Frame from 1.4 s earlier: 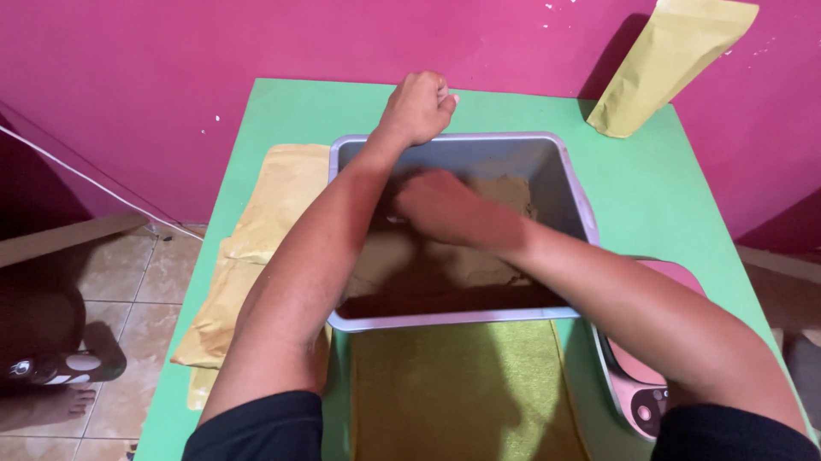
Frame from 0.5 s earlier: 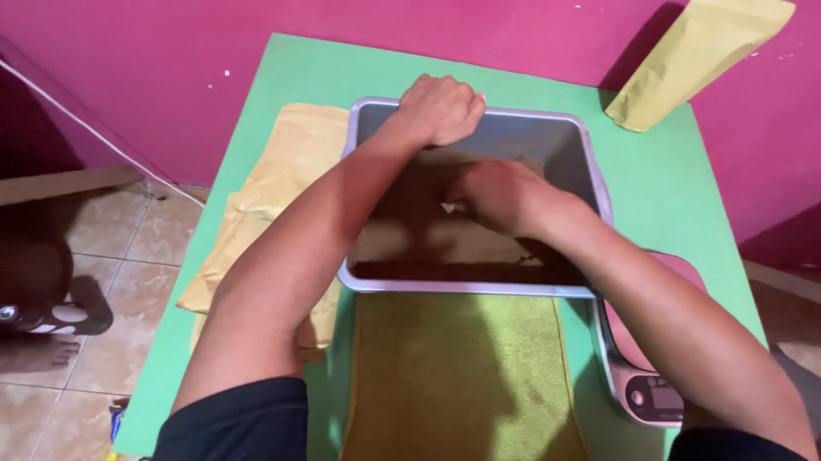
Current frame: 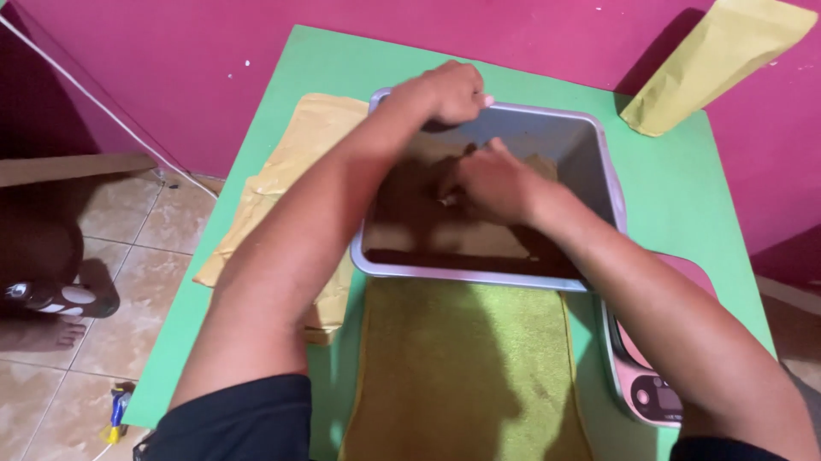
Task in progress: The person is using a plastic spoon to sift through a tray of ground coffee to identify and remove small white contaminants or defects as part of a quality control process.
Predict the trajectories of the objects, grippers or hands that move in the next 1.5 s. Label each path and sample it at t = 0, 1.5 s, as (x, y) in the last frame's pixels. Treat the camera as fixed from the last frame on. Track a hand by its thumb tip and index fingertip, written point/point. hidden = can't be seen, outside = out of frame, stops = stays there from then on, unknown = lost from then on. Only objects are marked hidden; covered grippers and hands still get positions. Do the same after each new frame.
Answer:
white plastic spoon: (448, 200) (471, 161)
right hand: (463, 191)/(450, 206) (478, 164)/(477, 171)

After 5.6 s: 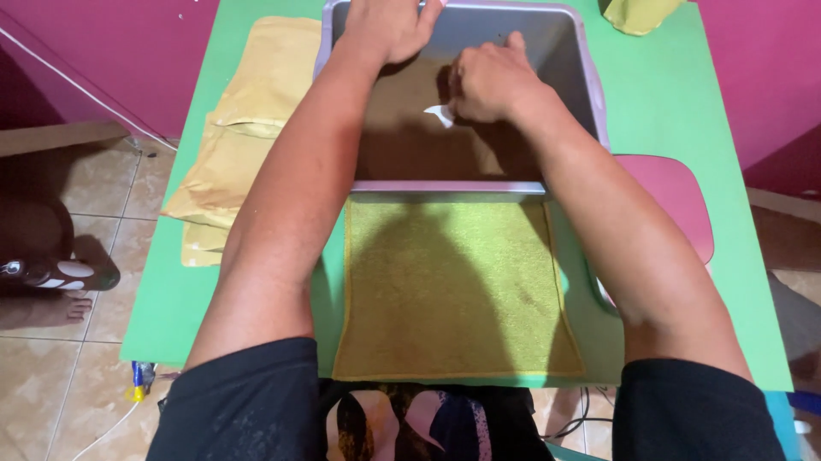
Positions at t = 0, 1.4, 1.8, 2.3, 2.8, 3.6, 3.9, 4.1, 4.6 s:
gray plastic tray of ground coffee: (459, 97) (465, 121) stops
white plastic spoon: (448, 113) (474, 95) (475, 127) (459, 133) (494, 137) (485, 114) (490, 119) (481, 145) (477, 134)
left hand: (441, 1)/(418, 10) outside/(416, 30) stops
right hand: (456, 100)/(462, 100) (493, 89)/(491, 97) (491, 100)/(496, 120) (477, 115)/(487, 141) (496, 110)/(506, 131) (493, 103)/(504, 115) (501, 103)/(509, 119) (490, 115)/(498, 136) (497, 109)/(508, 135)

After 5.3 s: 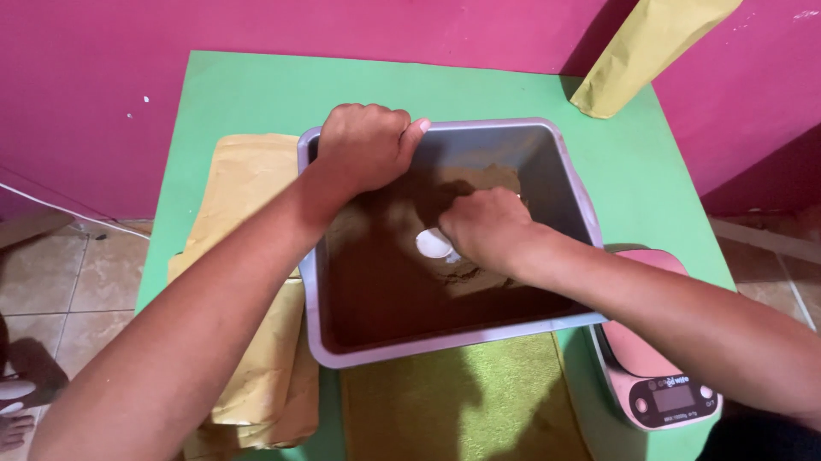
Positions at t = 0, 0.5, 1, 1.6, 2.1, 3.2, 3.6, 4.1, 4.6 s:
white plastic spoon: (441, 239) (461, 230) (461, 227) (444, 235) (474, 247) (451, 216) (451, 225) (474, 249) (508, 244)
right hand: (464, 214)/(472, 236) (467, 207)/(483, 226) (478, 216)/(486, 228) (467, 235)/(473, 237) (477, 215)/(480, 234) (478, 214)/(476, 215) (463, 222)/(470, 227) (481, 229)/(486, 233) (520, 218)/(517, 232)

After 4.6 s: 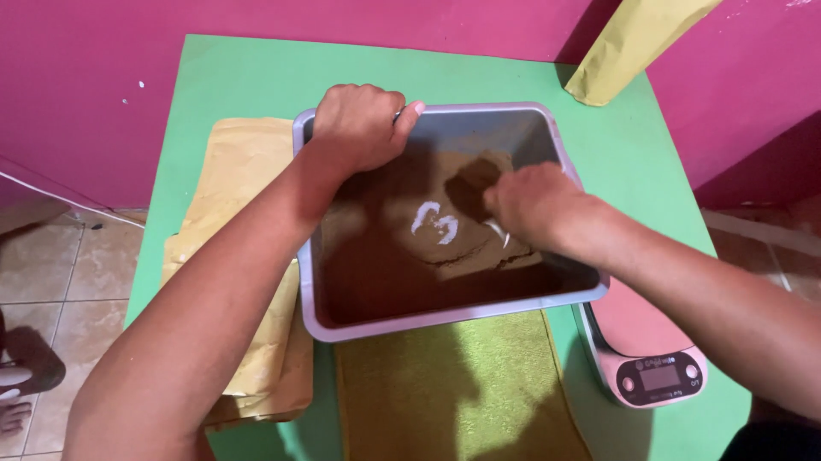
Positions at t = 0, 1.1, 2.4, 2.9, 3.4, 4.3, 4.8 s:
white plastic spoon: (498, 229) (448, 192) (459, 216) (451, 236) (474, 211) (518, 207) (487, 224)
right hand: (510, 203)/(507, 218) (454, 178)/(459, 192) (472, 201)/(477, 213) (470, 217)/(468, 223) (485, 187)/(487, 203) (518, 179)/(517, 195) (485, 195)/(494, 212)

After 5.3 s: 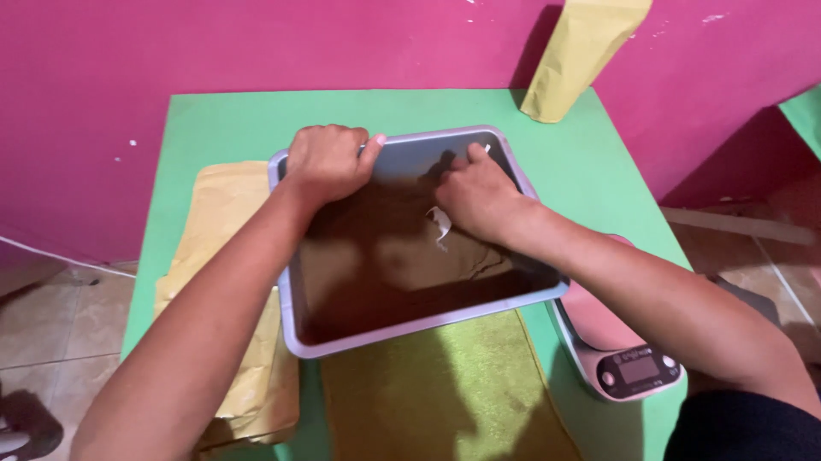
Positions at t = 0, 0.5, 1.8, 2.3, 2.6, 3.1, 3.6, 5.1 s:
gray plastic tray of ground coffee: (413, 239) (420, 235) (424, 231) (429, 232) (416, 235) (420, 238) (418, 232) (413, 226)
white plastic spoon: (443, 218) (370, 248) (354, 266) (342, 276) (399, 213) (455, 191) hidden (430, 207)
left hand: (381, 140)/(354, 159) (374, 129)/(354, 148) (361, 128)/(347, 143) (364, 128)/(351, 143) (364, 131)/(351, 149) (378, 133)/(365, 149) (381, 130)/(369, 143) (375, 130)/(352, 140)
right hand: (447, 199)/(455, 214) (393, 236)/(398, 250) (373, 257)/(382, 275) (369, 277)/(381, 289) (401, 202)/(408, 213) (465, 166)/(468, 181) (462, 198)/(467, 199) (428, 194)/(432, 191)

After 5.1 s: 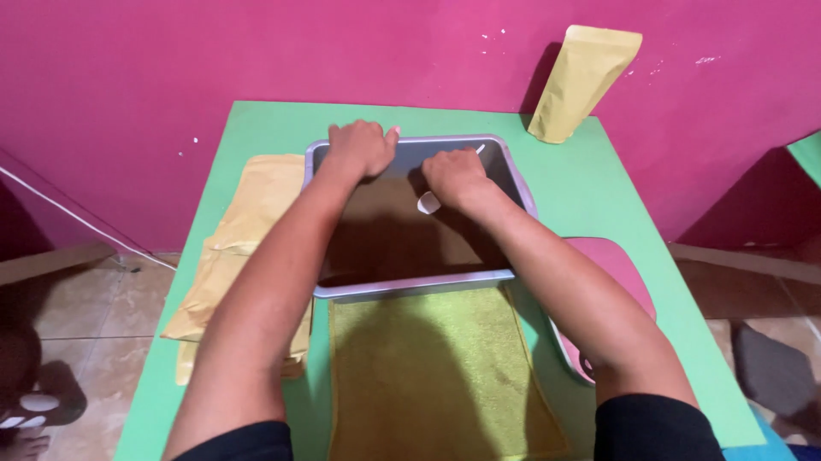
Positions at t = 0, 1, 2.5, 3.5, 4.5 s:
white plastic spoon: (436, 196) (439, 201) (433, 164) (416, 153) (429, 146)
left hand: (394, 128)/(375, 139) (400, 139)/(381, 142) (384, 134)/(372, 141) (407, 144)/(369, 150) (403, 144)/(368, 149)
right hand: (435, 183)/(439, 183) (440, 193)/(457, 169) (445, 161)/(443, 137) (420, 140)/(419, 142) (428, 123)/(427, 131)

